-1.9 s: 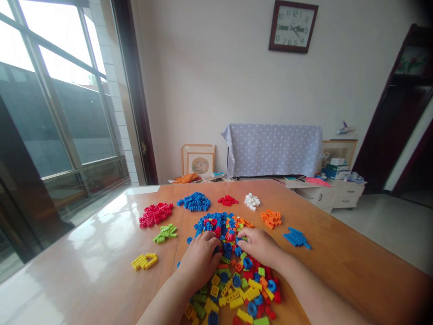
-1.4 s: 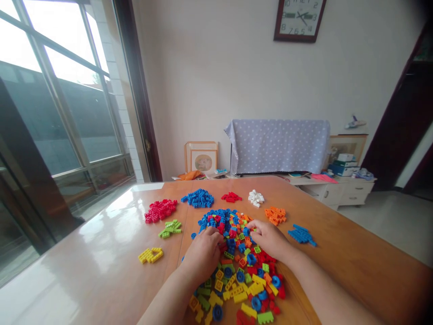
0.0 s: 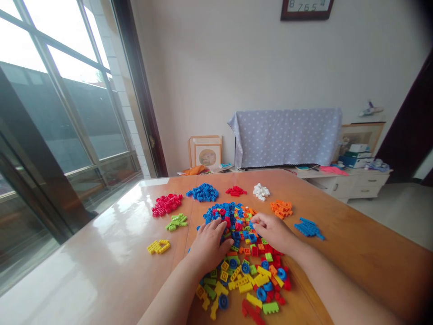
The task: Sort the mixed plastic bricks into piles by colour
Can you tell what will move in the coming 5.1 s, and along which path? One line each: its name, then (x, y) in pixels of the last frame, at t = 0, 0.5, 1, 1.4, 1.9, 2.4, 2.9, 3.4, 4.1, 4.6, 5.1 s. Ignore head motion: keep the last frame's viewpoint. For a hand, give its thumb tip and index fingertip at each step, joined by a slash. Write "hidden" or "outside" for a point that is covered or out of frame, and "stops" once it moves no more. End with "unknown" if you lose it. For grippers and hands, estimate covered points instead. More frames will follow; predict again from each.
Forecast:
long light blue brick: hidden hidden hidden hidden hidden (239, 213) (283, 207) (303, 220) (305, 222) (307, 223) (309, 223)
left hand: (231, 241)/(230, 224) (230, 239)/(234, 239) (203, 228)/(206, 224) (205, 224)/(206, 223) (208, 225)/(208, 224) (211, 226)/(212, 225) (214, 225)/(214, 224) (215, 225)/(215, 225) stops
right hand: (255, 226)/(252, 225) (255, 222)/(252, 223) (248, 211)/(248, 214) (239, 210)/(240, 213) (237, 213)/(236, 211) (243, 215)/(238, 210) (286, 210)/(283, 207) (311, 225)/(308, 223) (306, 219)/(316, 208) (299, 225)/(307, 217) (306, 221)/(305, 219)

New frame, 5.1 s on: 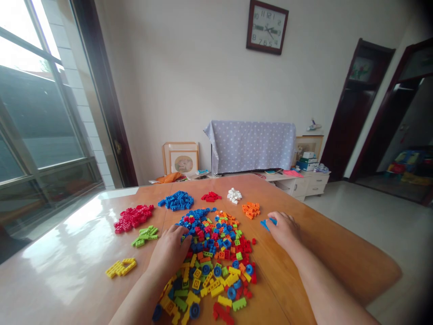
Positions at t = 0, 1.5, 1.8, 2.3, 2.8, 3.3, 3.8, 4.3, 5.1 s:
left hand: (190, 236)/(190, 235) (197, 243)/(189, 229) (207, 252)/(198, 231) (205, 260)/(203, 234) (204, 263)/(205, 241) (194, 249)/(200, 235) (189, 243)/(194, 229) (179, 241)/(184, 231) (199, 238)/(200, 233)
right hand: (270, 220)/(270, 218) (233, 281)/(229, 248) (233, 277)/(228, 248) (218, 263)/(216, 239) (210, 238)/(210, 226) (216, 230)/(215, 232) (221, 233)/(215, 230) (227, 221)/(223, 222) (218, 232)/(217, 230)

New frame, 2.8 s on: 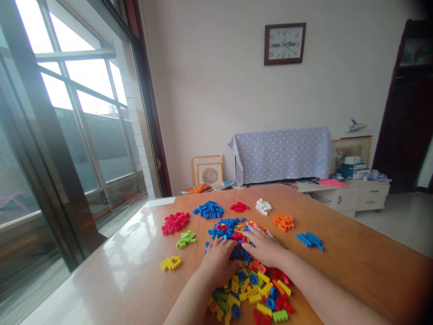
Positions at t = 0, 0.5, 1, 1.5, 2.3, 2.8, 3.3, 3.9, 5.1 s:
small red brick: hidden hidden hidden hidden (232, 237) (242, 241) (200, 240) (166, 238) hidden
left hand: (241, 267)/(240, 246) (231, 253)/(234, 240) (226, 246)/(229, 234) (216, 244)/(219, 236) (235, 242)/(235, 239) (247, 242)/(243, 243) (198, 222)/(195, 224) (163, 244)/(162, 237) (209, 226)/(207, 222)
right hand: (244, 244)/(242, 234) (249, 237)/(248, 239) (254, 241)/(248, 237) (259, 230)/(255, 230) (251, 239)/(251, 238) (247, 243)/(244, 244) (248, 242)/(241, 234) (249, 236)/(245, 232) (256, 231)/(249, 229)

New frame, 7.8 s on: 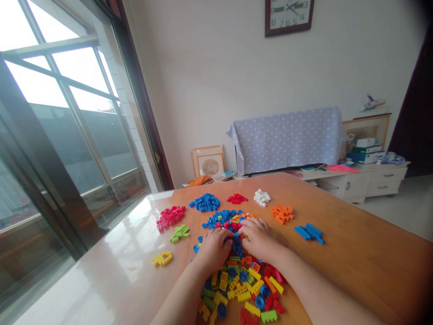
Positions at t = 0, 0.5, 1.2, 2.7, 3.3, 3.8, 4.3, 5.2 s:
left hand: (230, 242)/(234, 239) (230, 242)/(234, 240) (231, 242)/(234, 239) (237, 258)/(234, 234) (225, 234)/(226, 230) (221, 231)/(225, 228) (221, 247)/(219, 230) (228, 245)/(234, 232)
right hand: (246, 238)/(241, 237) (247, 235)/(245, 237) (245, 233)/(244, 236) (260, 224)/(257, 221) (235, 247)/(236, 236) (248, 235)/(248, 234) (235, 248)/(236, 236) (241, 240)/(238, 237)

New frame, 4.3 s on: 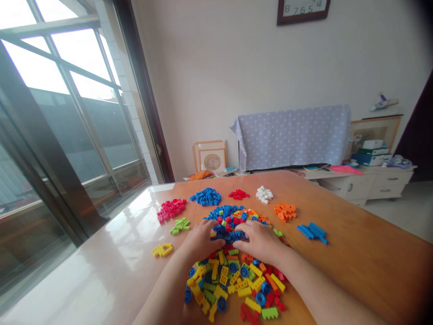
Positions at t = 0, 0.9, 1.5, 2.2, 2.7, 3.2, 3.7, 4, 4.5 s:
left hand: (223, 241)/(221, 225) (230, 240)/(236, 228) (233, 226)/(233, 224) (227, 227)/(232, 223) (211, 228)/(214, 224) (204, 236)/(208, 235) (213, 237)/(216, 238) (215, 235)/(219, 235) (210, 229)/(213, 227)
right hand: (237, 243)/(238, 232) (243, 236)/(240, 232) (244, 231)/(241, 231) (247, 230)/(241, 229) (248, 229)/(242, 229) (239, 245)/(231, 238) (235, 251)/(232, 244) (241, 247)/(235, 243) (240, 248)/(236, 242)

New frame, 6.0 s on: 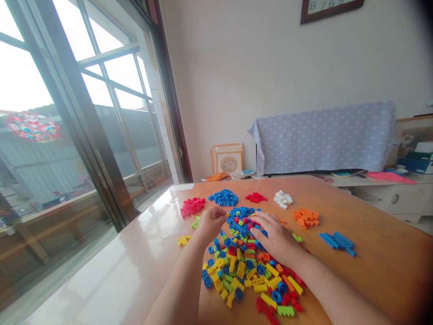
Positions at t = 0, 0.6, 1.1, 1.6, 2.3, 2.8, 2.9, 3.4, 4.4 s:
left hand: (224, 219)/(225, 217) (184, 236)/(185, 233) (185, 232)/(188, 232) (217, 240)/(218, 238) (225, 239)/(228, 238) (232, 239)/(236, 239) (233, 238)/(236, 238) (246, 228)/(246, 235) (177, 206)/(179, 208)
right hand: (255, 230)/(251, 219) (260, 226)/(256, 219) (261, 225)/(257, 220) (245, 279)/(235, 248) (260, 236)/(252, 232) (254, 238)/(249, 232) (253, 239)/(248, 233) (250, 235)/(245, 228) (254, 230)/(249, 220)

